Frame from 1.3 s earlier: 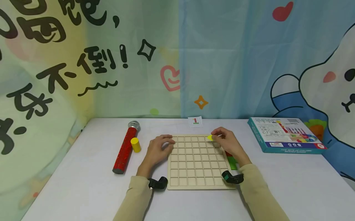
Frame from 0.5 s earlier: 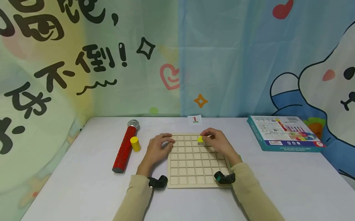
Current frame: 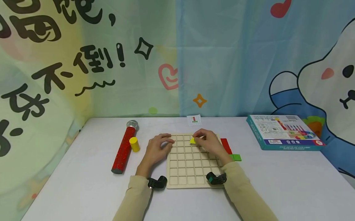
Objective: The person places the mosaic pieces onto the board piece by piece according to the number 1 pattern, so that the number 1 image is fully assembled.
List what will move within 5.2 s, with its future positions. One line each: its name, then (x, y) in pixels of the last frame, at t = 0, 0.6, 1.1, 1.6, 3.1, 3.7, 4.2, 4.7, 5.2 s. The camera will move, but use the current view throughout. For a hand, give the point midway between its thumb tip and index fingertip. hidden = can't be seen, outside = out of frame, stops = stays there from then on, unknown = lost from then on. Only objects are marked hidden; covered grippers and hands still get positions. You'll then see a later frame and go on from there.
right hand: (198, 137) (192, 139) (192, 139) (191, 140) (219, 134) (227, 136) (229, 139) (227, 137) (225, 136)

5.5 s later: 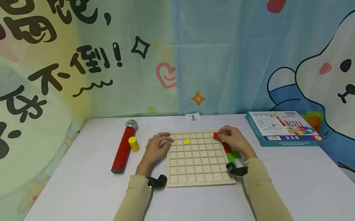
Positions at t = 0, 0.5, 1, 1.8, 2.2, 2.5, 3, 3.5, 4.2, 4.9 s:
red square mosaic tile: (217, 136) (213, 136) (207, 138) (203, 138) (199, 139) (197, 139) (194, 140) stops
right hand: (222, 133) (218, 134) (213, 135) (208, 135) (204, 136) (202, 136) (200, 137) (198, 138) (205, 138) (225, 138)

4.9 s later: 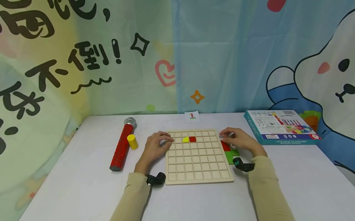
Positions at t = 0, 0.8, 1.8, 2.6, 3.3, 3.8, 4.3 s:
red square mosaic tile: (224, 143) (222, 139) (223, 137) (209, 140) (202, 139) (198, 142) (196, 143)
right hand: (224, 137) (227, 136) (227, 136) (213, 140) (206, 140) (203, 142) (201, 142)

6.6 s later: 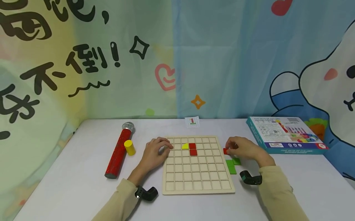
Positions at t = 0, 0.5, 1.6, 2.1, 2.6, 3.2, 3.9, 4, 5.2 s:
red square mosaic tile: (226, 151) (227, 151) (227, 147) (226, 145) (221, 143) (214, 147) (205, 150) (204, 150) (195, 157)
right hand: (230, 149) (231, 151) (232, 148) (231, 146) (226, 145) (219, 148) (211, 151) (210, 152) (201, 157)

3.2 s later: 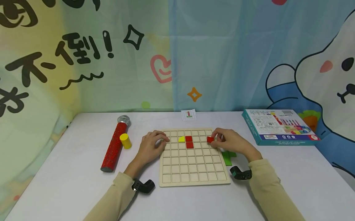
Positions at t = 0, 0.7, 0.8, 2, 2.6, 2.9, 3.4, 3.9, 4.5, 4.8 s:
red square mosaic tile: (210, 140) (202, 143) (201, 144) (191, 151) stops
green square mosaic tile: (232, 154) (232, 154) (232, 154) (232, 154) (232, 154) (232, 154) (232, 154) (232, 154) (228, 145) (228, 143)
right hand: (215, 141) (207, 144) (206, 145) (198, 151) (196, 151) (196, 151) (211, 145) (232, 147) stops

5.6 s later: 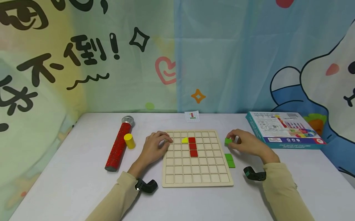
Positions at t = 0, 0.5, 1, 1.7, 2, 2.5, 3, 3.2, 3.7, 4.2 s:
green square mosaic tile: (228, 141) (223, 143) (215, 144) (207, 146) (204, 147) (200, 149) (193, 152) (190, 154) (186, 159) (186, 161)
right hand: (231, 142) (226, 143) (218, 144) (211, 147) (208, 148) (203, 150) (197, 152) (195, 154) (191, 158) (190, 160)

